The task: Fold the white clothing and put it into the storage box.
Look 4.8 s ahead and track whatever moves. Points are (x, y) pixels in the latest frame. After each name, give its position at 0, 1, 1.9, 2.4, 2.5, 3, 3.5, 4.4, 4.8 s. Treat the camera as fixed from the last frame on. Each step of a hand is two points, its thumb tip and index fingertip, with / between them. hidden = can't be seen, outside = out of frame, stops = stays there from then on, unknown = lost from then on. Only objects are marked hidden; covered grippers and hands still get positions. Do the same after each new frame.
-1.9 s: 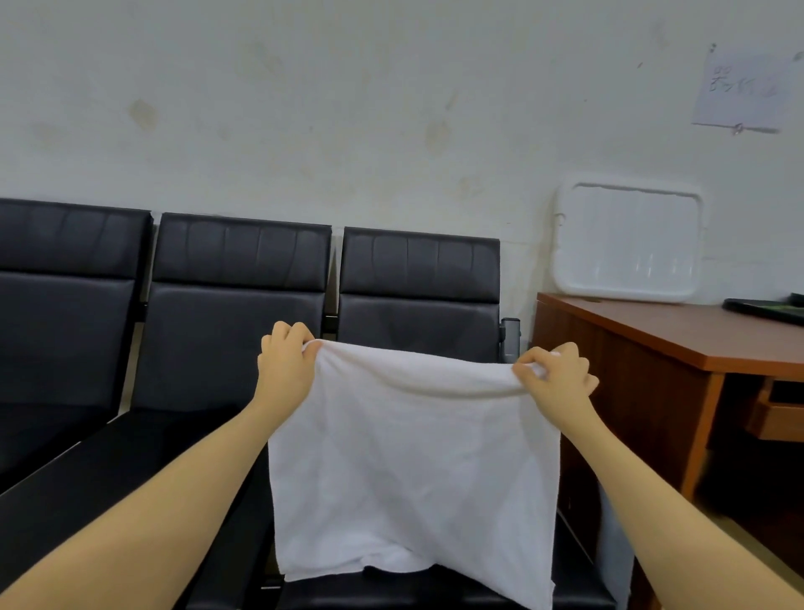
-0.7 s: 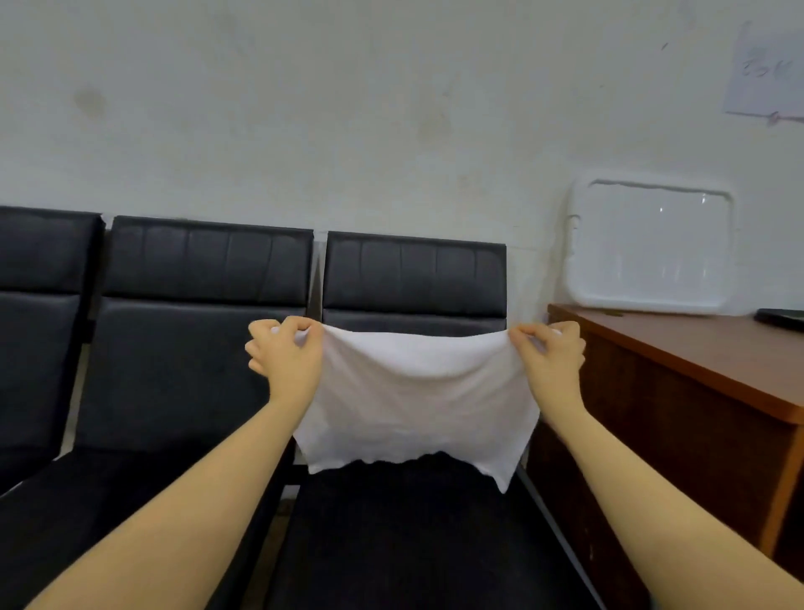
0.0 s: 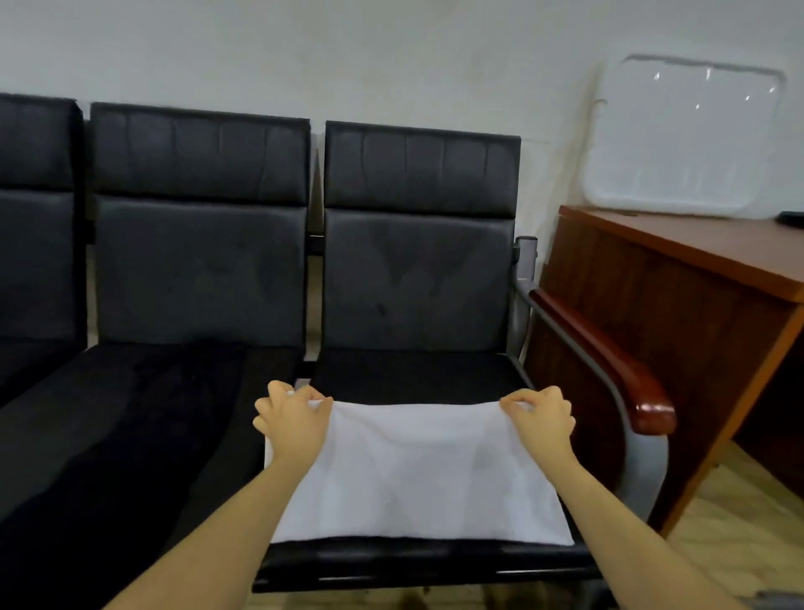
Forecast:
white garment: (417, 472) (420, 443) (406, 480) (406, 480) (406, 480) (406, 480) (396, 483) (355, 481) (433, 489)
left hand: (320, 397)/(319, 403) (396, 419)/(390, 400) (455, 471)/(452, 445) (480, 487)/(481, 453) (478, 486)/(479, 453) (383, 448)/(379, 424) (309, 445)/(293, 424) (335, 401)/(342, 382) (434, 410)/(445, 402)
right hand: (505, 398)/(500, 402) (460, 422)/(459, 413) (519, 455)/(525, 433) (489, 452)/(495, 427) (497, 451)/(509, 427) (442, 446)/(441, 424) (423, 453)/(422, 431) (384, 453)/(380, 439) (476, 468)/(472, 453)

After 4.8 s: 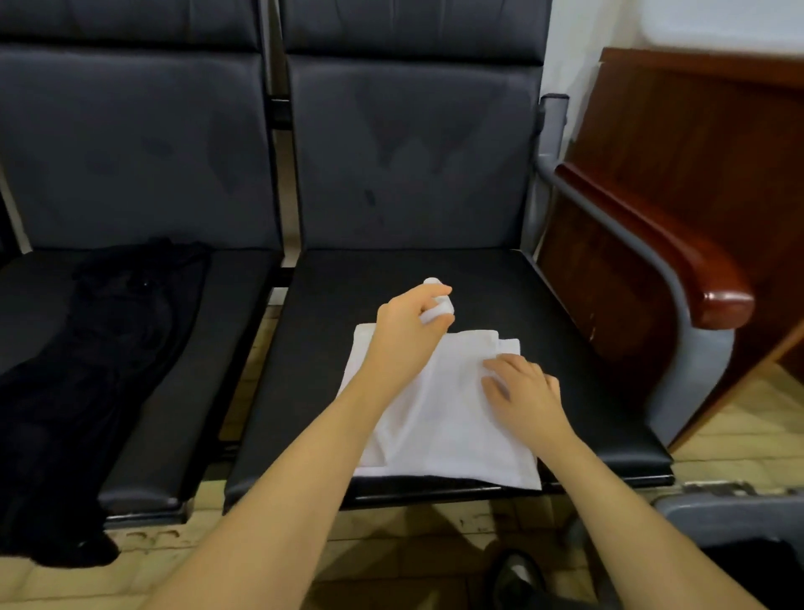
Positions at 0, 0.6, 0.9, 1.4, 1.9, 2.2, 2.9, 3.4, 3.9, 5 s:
white garment: (440, 409) (473, 402) (458, 397) (441, 384) (425, 390) (440, 406) (456, 439) (454, 427) (437, 428) outside
left hand: (438, 307)/(452, 296) (446, 338)/(447, 320) (422, 370)/(434, 344) (405, 369)/(402, 338) (393, 412)/(393, 371) (421, 430)/(434, 389) (422, 405)/(423, 363) (388, 379)/(392, 345) (393, 335)/(400, 301) outside
right hand: (488, 375)/(482, 358) (493, 342)/(485, 321) (474, 357)/(489, 331) (437, 361)/(429, 352) (419, 377)/(414, 377) (499, 364)/(490, 362) (495, 397)/(511, 436) (495, 386)/(490, 357) (499, 347)/(485, 315) outside

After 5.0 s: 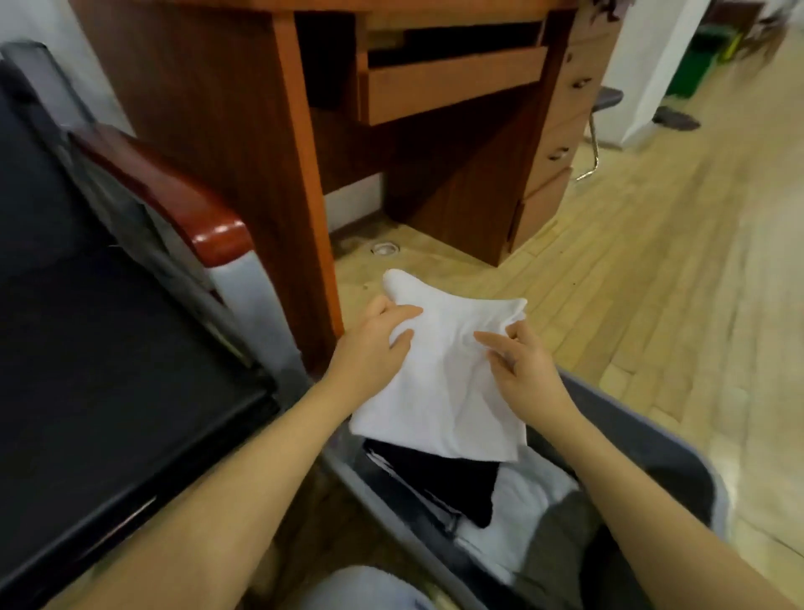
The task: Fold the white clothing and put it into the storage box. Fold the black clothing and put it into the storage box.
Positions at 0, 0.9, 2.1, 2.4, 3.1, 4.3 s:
white garment: (446, 375) (536, 517) hidden hidden hidden hidden
left hand: (410, 322)/(418, 299) (516, 463)/(519, 430) outside unknown
right hand: (494, 350)/(478, 329) (572, 494)/(575, 475) outside outside outside outside

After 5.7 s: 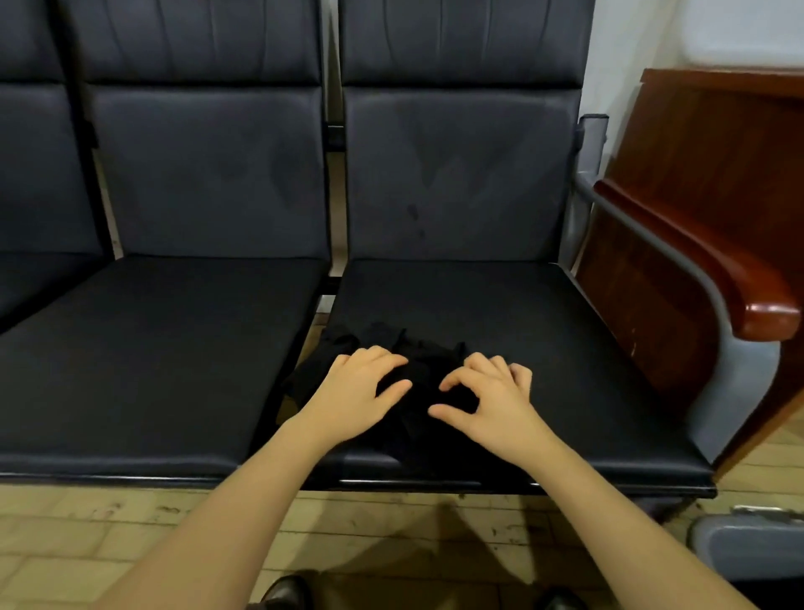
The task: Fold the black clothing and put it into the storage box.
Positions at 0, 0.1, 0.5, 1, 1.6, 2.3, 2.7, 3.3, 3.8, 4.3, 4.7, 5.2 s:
black garment: (415, 396) (409, 394) (420, 397) (430, 399) (423, 392) (429, 398) (430, 397) (429, 396) (420, 386) (396, 375) (420, 411) (415, 412)
left hand: (409, 377)/(410, 350) (406, 394)/(410, 364) (441, 367)/(447, 358) (441, 353)/(431, 356) (416, 308)/(413, 323) (449, 316)/(448, 308) (446, 342)/(437, 327) (417, 386)/(414, 367) (376, 319)/(377, 325) (337, 264)/(347, 267) (407, 393)/(403, 388) (387, 417)/(394, 371)
right hand: (427, 402)/(435, 383) (418, 410)/(424, 393) (469, 362)/(468, 363) (479, 361)/(478, 366) (519, 371)/(502, 354) (457, 355)/(455, 353) (473, 347)/(473, 364) (489, 365)/(500, 373) (487, 340)/(491, 356) (489, 301)/(498, 316) (476, 364)/(491, 375) (482, 372)/(494, 381)

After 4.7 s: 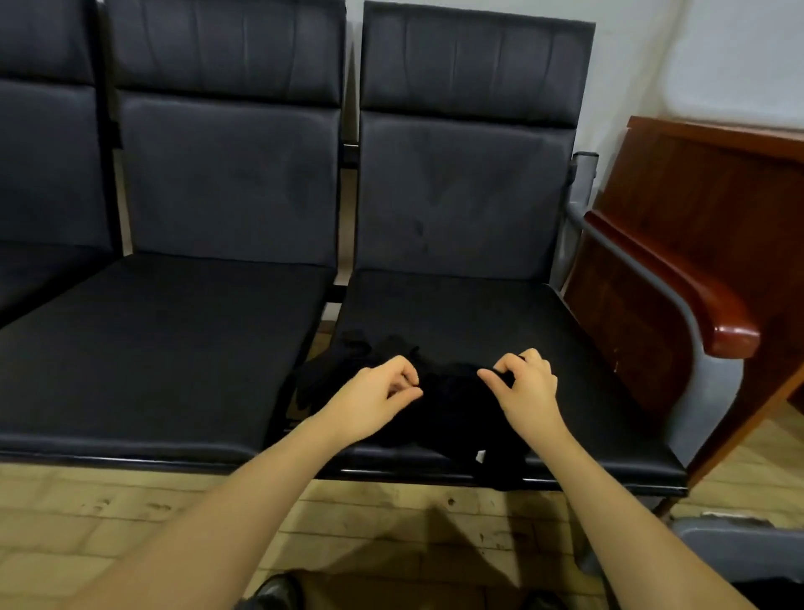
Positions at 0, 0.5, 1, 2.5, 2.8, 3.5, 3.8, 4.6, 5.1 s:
black garment: (433, 405) (426, 405) (423, 402) (464, 324) (510, 357) (497, 386) (474, 386) (527, 393) (470, 480)
left hand: (419, 391)/(414, 386) (398, 412)/(406, 370) (411, 442)/(398, 419) (281, 31)/(294, 43) outside (350, 208)/(326, 185) (298, 177)/(285, 183) outside (338, 280)/(330, 276)
right hand: (480, 368)/(493, 379) (484, 377)/(495, 385) (484, 383)/(492, 388) (716, 39)/(685, 42) outside (686, 185)/(691, 186) (664, 236)/(672, 240) outside (634, 305)/(637, 300)

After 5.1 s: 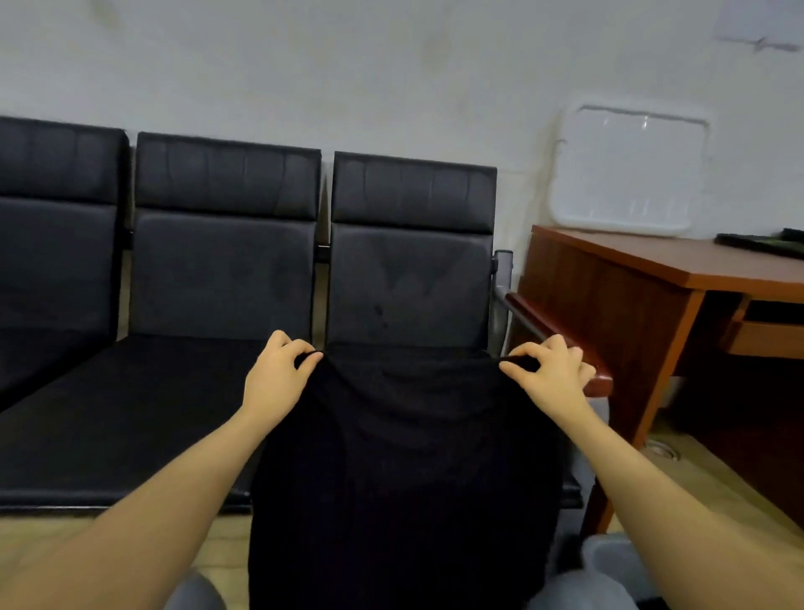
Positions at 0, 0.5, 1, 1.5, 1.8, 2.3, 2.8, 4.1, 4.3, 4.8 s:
black garment: (408, 484) (392, 470) (386, 502) (373, 494) (370, 499) (370, 498) (375, 496) (397, 479) (396, 465) (404, 419)
left hand: (317, 349)/(311, 347) (325, 399)/(322, 399) (313, 424)/(311, 424) (313, 435)/(315, 436) (295, 420)/(297, 422) (305, 430)/(300, 433) (300, 417)/(298, 424) (306, 389)/(306, 384) (323, 369)/(324, 363) (350, 332)/(349, 331)
right hand: (503, 358)/(508, 355) (466, 401)/(470, 401) (453, 419)/(456, 419) (378, 434)/(381, 428) (389, 432)/(393, 432) (395, 431)/(398, 431) (434, 425)/(428, 421) (483, 397)/(484, 392) (475, 376)/(473, 372) (462, 337)/(459, 335)

